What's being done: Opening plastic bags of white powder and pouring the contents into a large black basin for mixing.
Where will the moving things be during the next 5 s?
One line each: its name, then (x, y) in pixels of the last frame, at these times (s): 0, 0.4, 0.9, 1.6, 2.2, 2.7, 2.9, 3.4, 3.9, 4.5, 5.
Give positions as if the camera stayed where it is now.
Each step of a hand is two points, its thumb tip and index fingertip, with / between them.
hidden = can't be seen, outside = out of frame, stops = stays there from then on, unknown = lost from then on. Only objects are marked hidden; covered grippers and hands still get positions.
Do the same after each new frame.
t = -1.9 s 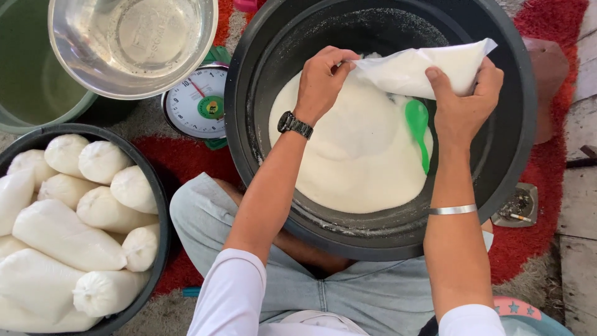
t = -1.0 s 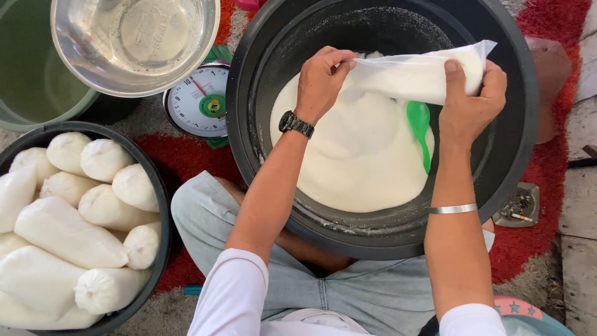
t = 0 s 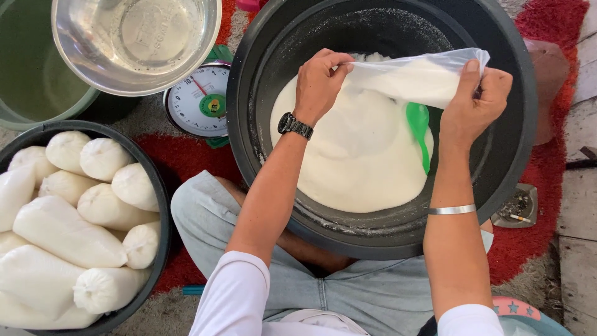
clear plastic bag of white powder: (420, 77) (419, 79) (418, 79) (415, 81) (411, 84) (408, 85) (406, 86) (404, 90) (399, 92) (382, 102) (384, 104)
left hand: (348, 67)/(352, 62) (348, 69)/(352, 63) (347, 70)/(351, 66) (346, 74)/(348, 70) (343, 77)/(345, 75) (340, 79)/(343, 78) (338, 79)/(341, 80) (336, 82)/(338, 83) (334, 83)/(337, 86) (326, 99)/(328, 102) (328, 104)/(329, 109)
right hand: (473, 64)/(468, 88) (473, 62)/(466, 79) (471, 62)/(465, 79) (467, 63)/(462, 83) (459, 65)/(457, 84) (454, 65)/(453, 85) (449, 66)/(451, 81) (445, 66)/(446, 86) (440, 68)/(446, 94) (410, 73)/(419, 92) (428, 71)/(429, 77)

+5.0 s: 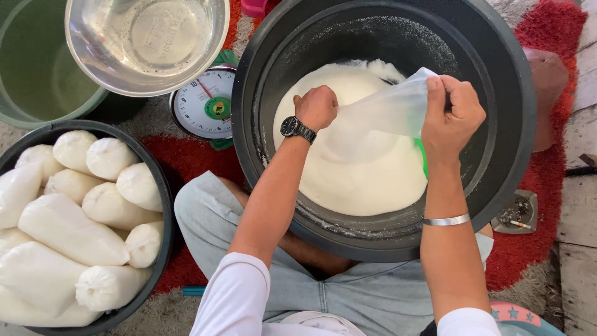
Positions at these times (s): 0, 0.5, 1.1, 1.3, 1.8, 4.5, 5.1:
clear plastic bag of white powder: (387, 108) (393, 106) (395, 95) (399, 94) (371, 102) hidden hidden
knotted plastic bag of white powder: (40, 277) (40, 277) (40, 277) (40, 277) (40, 277) outside (55, 174)
left hand: (332, 108)/(333, 113) (340, 111)/(344, 113) (337, 125)/(337, 126) (340, 125)/(345, 118) (342, 93)/(361, 85) (27, 203)/outside (102, 192)/outside
right hand: (432, 76)/(432, 81) (432, 78)/(438, 77) (442, 77)/(443, 69) (450, 76)/(449, 75) (383, 101)/(398, 65) (542, 222)/(534, 220) (408, 150)/(418, 127)

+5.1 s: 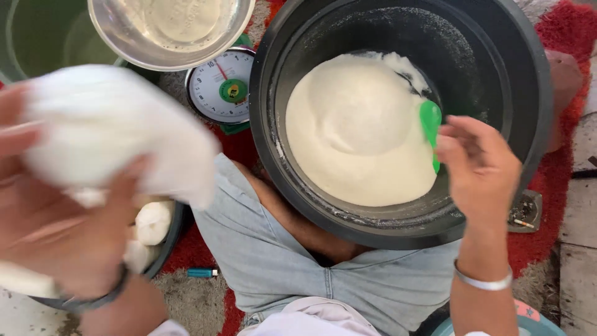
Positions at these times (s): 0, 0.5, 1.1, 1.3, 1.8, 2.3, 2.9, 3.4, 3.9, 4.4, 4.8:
knotted plastic bag of white powder: (117, 135) (373, 99) (373, 106) (374, 107) (375, 111) (371, 115) (375, 123) stops
left hand: (146, 161)/(46, 134) (377, 119)/(374, 66) (366, 100)/(368, 96) (365, 96)/(366, 96) (364, 109)/(371, 106) (363, 100)/(368, 100) (370, 104)/(377, 104) (377, 96)/(381, 95) (380, 103)/(383, 100) (376, 105)/(380, 105) (372, 104)/(376, 102)
right hand: (441, 143)/(454, 120) (359, 125)/(382, 76) (350, 136)/(377, 77) (352, 129)/(372, 83) (360, 128)/(374, 87) (365, 112)/(379, 97) (382, 104)/(380, 103) (391, 99)/(390, 97) (390, 100)/(393, 101) stops

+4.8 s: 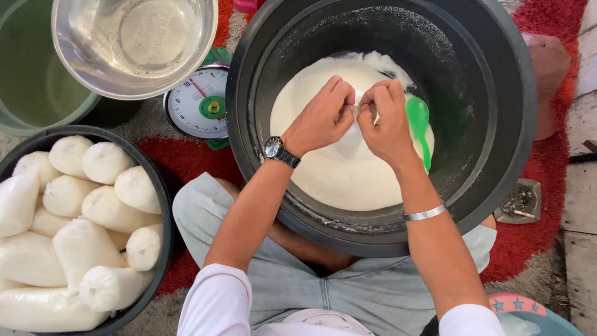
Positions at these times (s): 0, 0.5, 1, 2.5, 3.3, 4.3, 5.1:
right hand: (364, 106)/(364, 107) (361, 109)/(360, 107) (362, 109)/(360, 108) (353, 114)/(356, 107) (362, 108)/(364, 106) (362, 109)/(361, 106) (365, 101)/(364, 102)

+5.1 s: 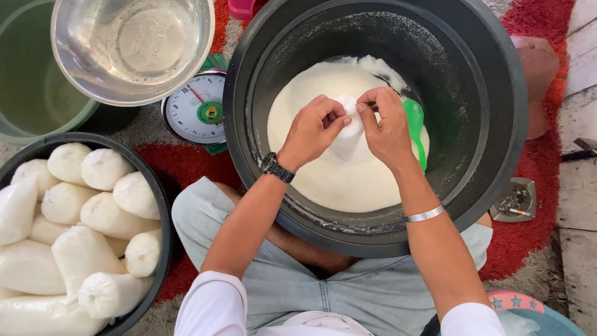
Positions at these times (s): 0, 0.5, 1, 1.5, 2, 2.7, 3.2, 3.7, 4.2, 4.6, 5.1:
knotted plastic bag of white powder: (347, 127) (347, 117) (347, 123) (349, 126) (350, 124) (348, 124) (349, 125) (351, 124) (365, 124) (382, 103) (377, 102)
left hand: (344, 119)/(343, 119) (339, 103)/(335, 106) (346, 112)/(346, 111) (350, 119)/(345, 100) (342, 105)/(344, 101) (338, 103)/(342, 95) (337, 101)/(340, 93) (365, 113)/(358, 85) (375, 95)/(382, 97) (385, 79)/(400, 65) (332, 61)/(335, 54)
right hand: (359, 103)/(359, 104) (366, 104)/(365, 99) (358, 111)/(357, 104) (366, 112)/(367, 107) (362, 111)/(362, 98) (369, 103)/(369, 97) (363, 109)/(368, 101) (377, 101)/(378, 95) (401, 85)/(402, 76) (415, 88)/(385, 88) (431, 86)/(421, 94)

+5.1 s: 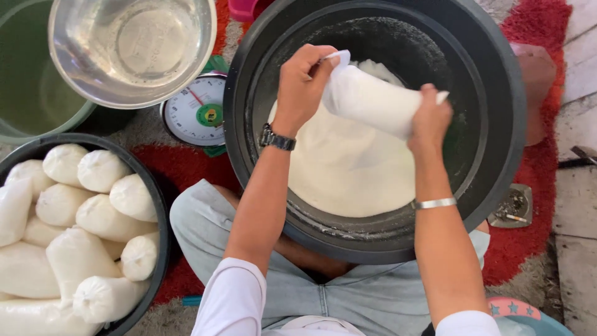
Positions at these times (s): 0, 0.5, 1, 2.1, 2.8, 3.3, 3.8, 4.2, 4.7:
knotted plastic bag of white powder: (378, 103) (417, 107) (426, 109) (428, 112) (432, 113) (450, 110) (459, 110) (462, 113) (466, 112)
left hand: (335, 61)/(338, 54) (342, 85)/(343, 85) (342, 86)/(345, 85) (345, 89)/(348, 90) (346, 89)/(349, 91) (355, 90)/(357, 90) stops
right hand: (430, 88)/(420, 96) (484, 79)/(482, 97) (499, 80)/(491, 102) (505, 82)/(498, 107) (511, 81)/(504, 110) (536, 59)/(536, 95) (550, 61)/(550, 81) (552, 66)/(558, 81) (558, 66)/(561, 83)

